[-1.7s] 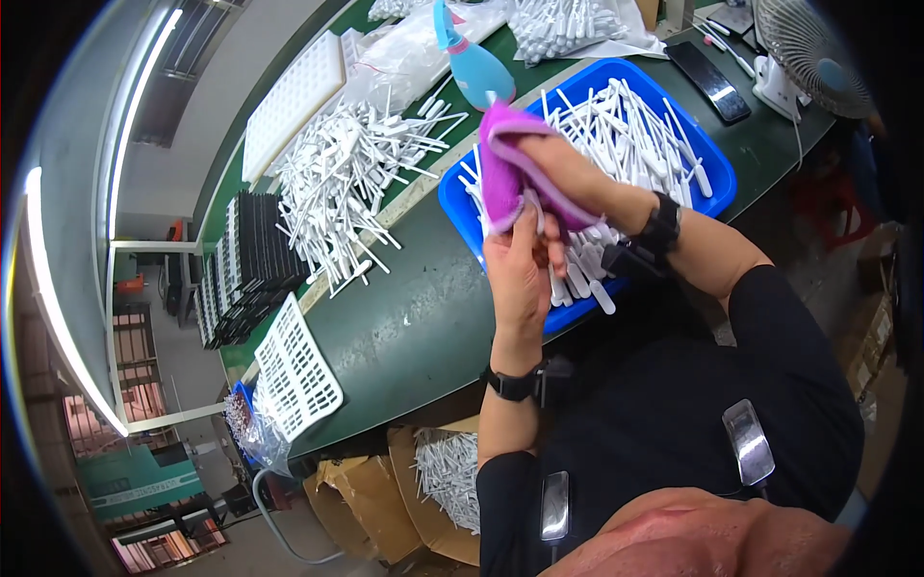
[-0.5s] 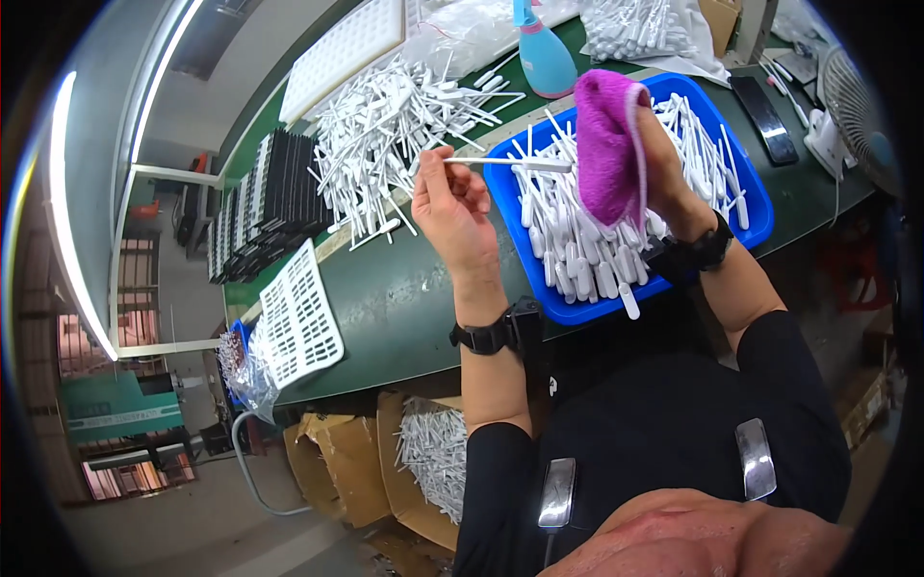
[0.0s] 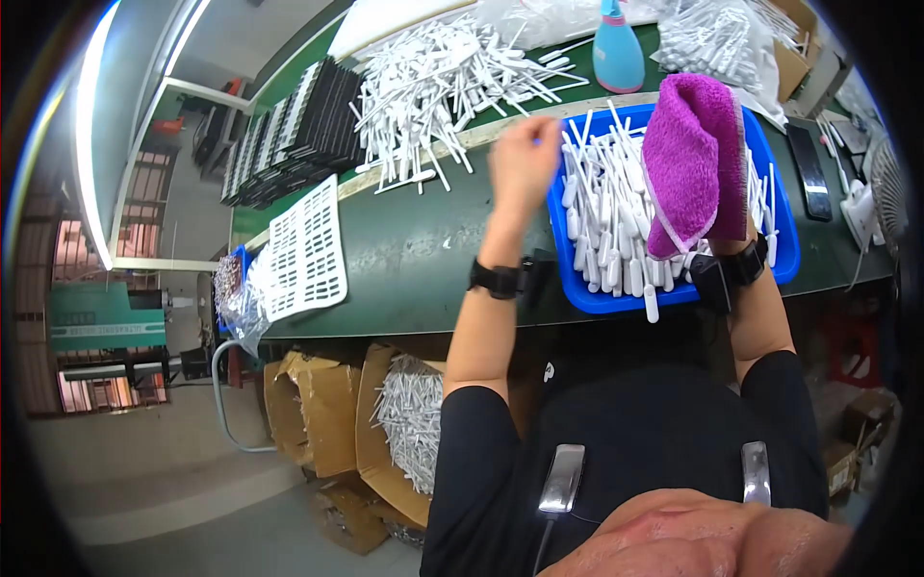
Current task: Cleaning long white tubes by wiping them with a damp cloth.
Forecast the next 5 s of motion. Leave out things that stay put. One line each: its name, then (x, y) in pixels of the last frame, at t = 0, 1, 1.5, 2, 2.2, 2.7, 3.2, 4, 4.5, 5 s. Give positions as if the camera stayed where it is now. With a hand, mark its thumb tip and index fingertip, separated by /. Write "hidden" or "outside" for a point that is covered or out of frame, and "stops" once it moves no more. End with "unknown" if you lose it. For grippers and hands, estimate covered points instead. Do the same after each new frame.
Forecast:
purple cloth: (693, 162) (654, 163) (650, 164) (616, 134) (648, 141) (620, 165) (603, 168) (619, 242) (646, 170) (633, 176)
long white tube: hidden (459, 154) (467, 165) (624, 109) (655, 207) (607, 186) (546, 166) (558, 121) hidden hidden
left hand: (549, 130)/(547, 121) (468, 174)/(470, 161) (471, 183)/(478, 171) (628, 180)/(634, 185) (651, 217)/(653, 230) (562, 160)/(571, 174) (489, 154)/(514, 153) (508, 92)/(524, 97) (479, 134)/(459, 144) (462, 232)/(449, 237)
right hand: (700, 138)/(669, 111) (659, 108)/(627, 102) (656, 107)/(621, 106) (630, 133)/(608, 136) (664, 101)/(637, 96) (611, 148)/(591, 147) (602, 153)/(579, 150) (612, 210)/(579, 209) (660, 120)/(618, 125) (646, 120)/(610, 124)

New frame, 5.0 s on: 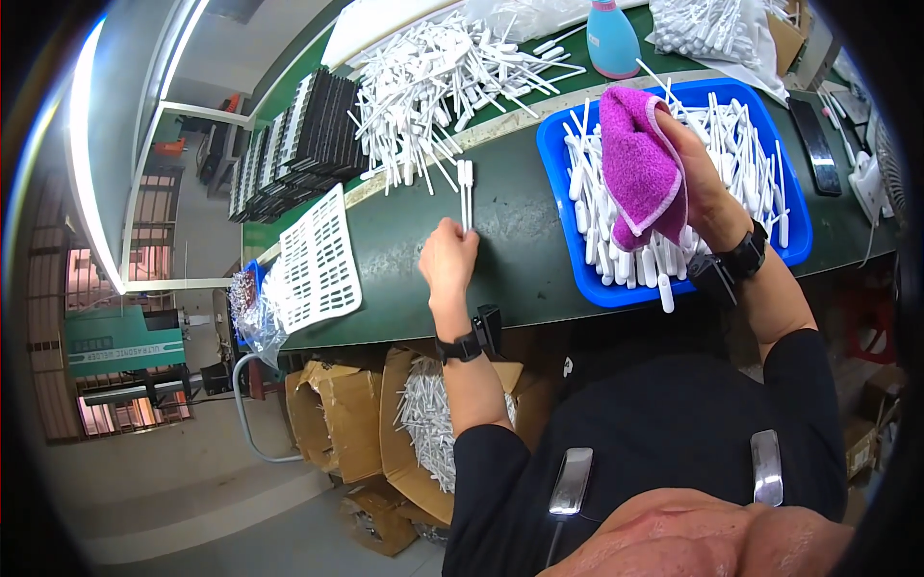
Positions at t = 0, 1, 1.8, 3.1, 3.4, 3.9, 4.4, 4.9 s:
purple cloth: (640, 166) (639, 164) (631, 135) (609, 211) (585, 170) (669, 105) (704, 103) (674, 134)
long white tube: (469, 195) (491, 134) (511, 141) (543, 153) (526, 161) (618, 107) (620, 117) hidden
long white tube: (462, 195) (452, 215) stops
left hand: (473, 232)/(459, 238) (475, 159)/(485, 150) (510, 171)/(520, 161) (541, 141)/(559, 164) (480, 144)/(509, 151) (540, 89)/(574, 102) (563, 85)/(582, 96) (476, 192)/(464, 189)
right hand: (648, 108)/(612, 115) (643, 106)/(610, 111) (663, 90)/(630, 86) (593, 185)/(572, 196) (582, 185)/(562, 180) (679, 93)/(658, 71) (720, 83)/(693, 75) (693, 86)/(655, 91)

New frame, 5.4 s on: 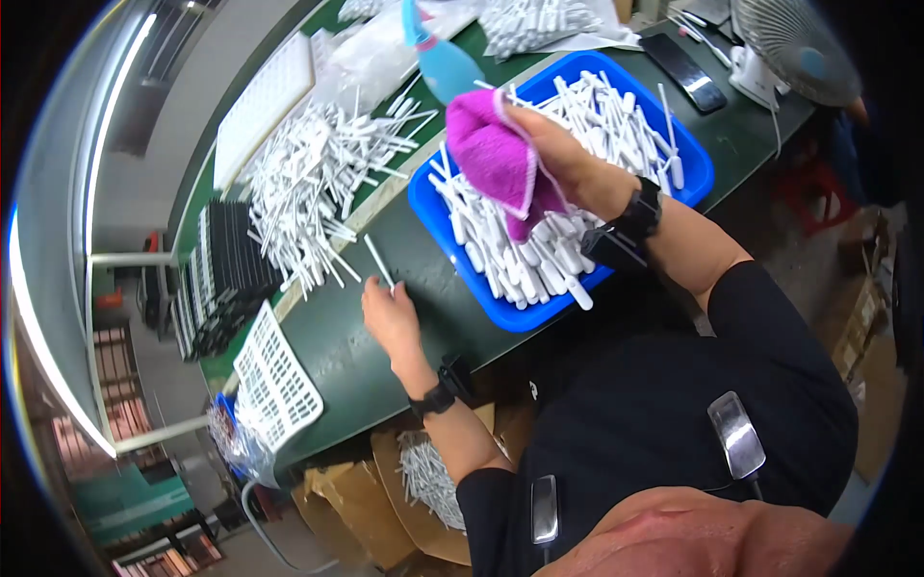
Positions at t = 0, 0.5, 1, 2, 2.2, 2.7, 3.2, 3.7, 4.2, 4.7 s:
purple cloth: (495, 156) (506, 165) (509, 164) (522, 136) (521, 136) (486, 227) (509, 124) (511, 169) (496, 186) (471, 178)
long white tube: (380, 263) (369, 236) (367, 249) (531, 201) (523, 194) (384, 218) (425, 188) hidden hidden hidden
long white tube: hidden hidden hidden hidden hidden hidden hidden hidden (370, 234) (456, 150)
left hand: (400, 284)/(386, 281) (394, 236)/(402, 217) (409, 241)/(413, 222) (526, 206)/(556, 221) (511, 201)/(548, 220) (410, 198)/(438, 203) (363, 197)/(386, 196) (338, 216)/(335, 234) (335, 231)/(348, 235) (451, 193)/(468, 198)
right hand: (499, 96)/(466, 117) (495, 111)/(467, 133) (498, 115)/(471, 138) (525, 89)/(496, 105) (520, 87)/(491, 107) (459, 211)/(446, 225) (505, 107)/(485, 100) (503, 113)/(476, 132) (481, 142)/(465, 158) (476, 150)/(454, 158)

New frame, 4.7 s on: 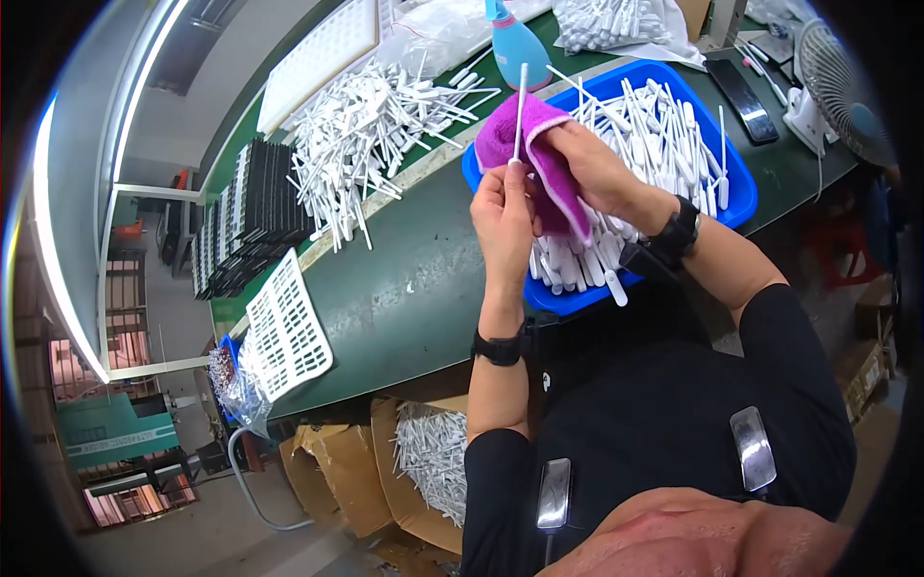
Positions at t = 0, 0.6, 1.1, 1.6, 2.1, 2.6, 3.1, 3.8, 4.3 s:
purple cloth: (530, 156) (530, 165) (534, 165) (532, 172) (567, 144) (544, 242) (570, 134) (590, 149) (577, 152)
long white tube: (520, 127) (515, 140) (514, 142) (512, 145) (585, 211) (474, 188) (485, 160) hidden hidden
left hand: (508, 166)/(523, 175) (517, 186)/(535, 186) (519, 189)/(533, 186) (523, 193)/(533, 189) (595, 227)/(608, 228) (469, 182)/(491, 193) (416, 165)/(442, 165) (376, 218)/(366, 230) (373, 237)/(370, 240)
right hand: (540, 130)/(516, 134) (533, 130)/(516, 140) (532, 130)/(515, 141) (527, 145)/(511, 153) (569, 96)/(549, 111) (510, 205)/(498, 215) (568, 127)/(548, 107) (591, 89)/(558, 95) (571, 94)/(540, 103)

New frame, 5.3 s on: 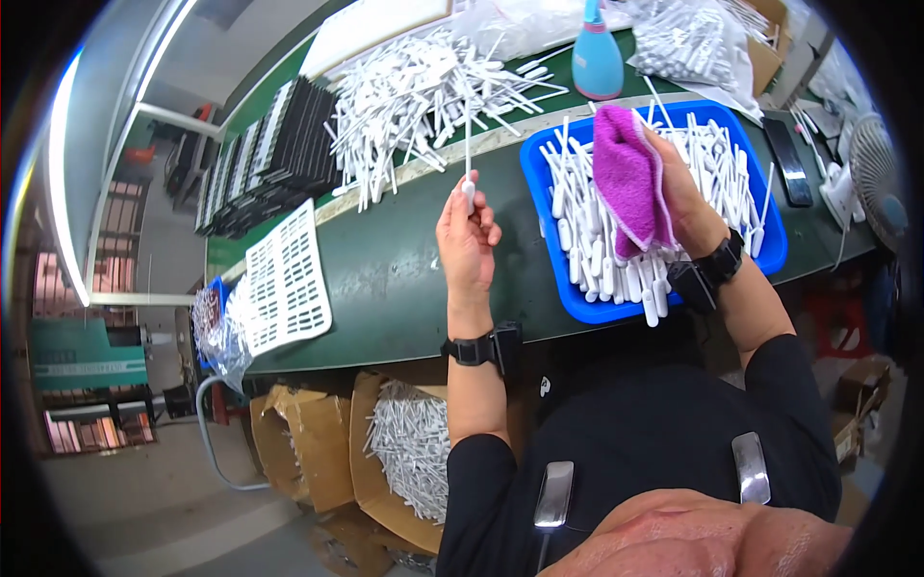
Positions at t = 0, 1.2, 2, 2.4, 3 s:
purple cloth: (630, 179) (626, 171) (618, 152) (594, 169) (596, 185)
long white tube: (468, 166) (470, 161) (603, 221) (580, 202) (511, 163)
left hand: (465, 194)/(475, 178) (485, 197)/(484, 184) (597, 212)/(621, 223) (593, 198)/(588, 195) (472, 153)/(494, 153)
right hand: (638, 121)/(605, 128) (643, 118)/(609, 122) (625, 112)/(616, 122) (596, 137)/(577, 153) (579, 161)/(565, 183)

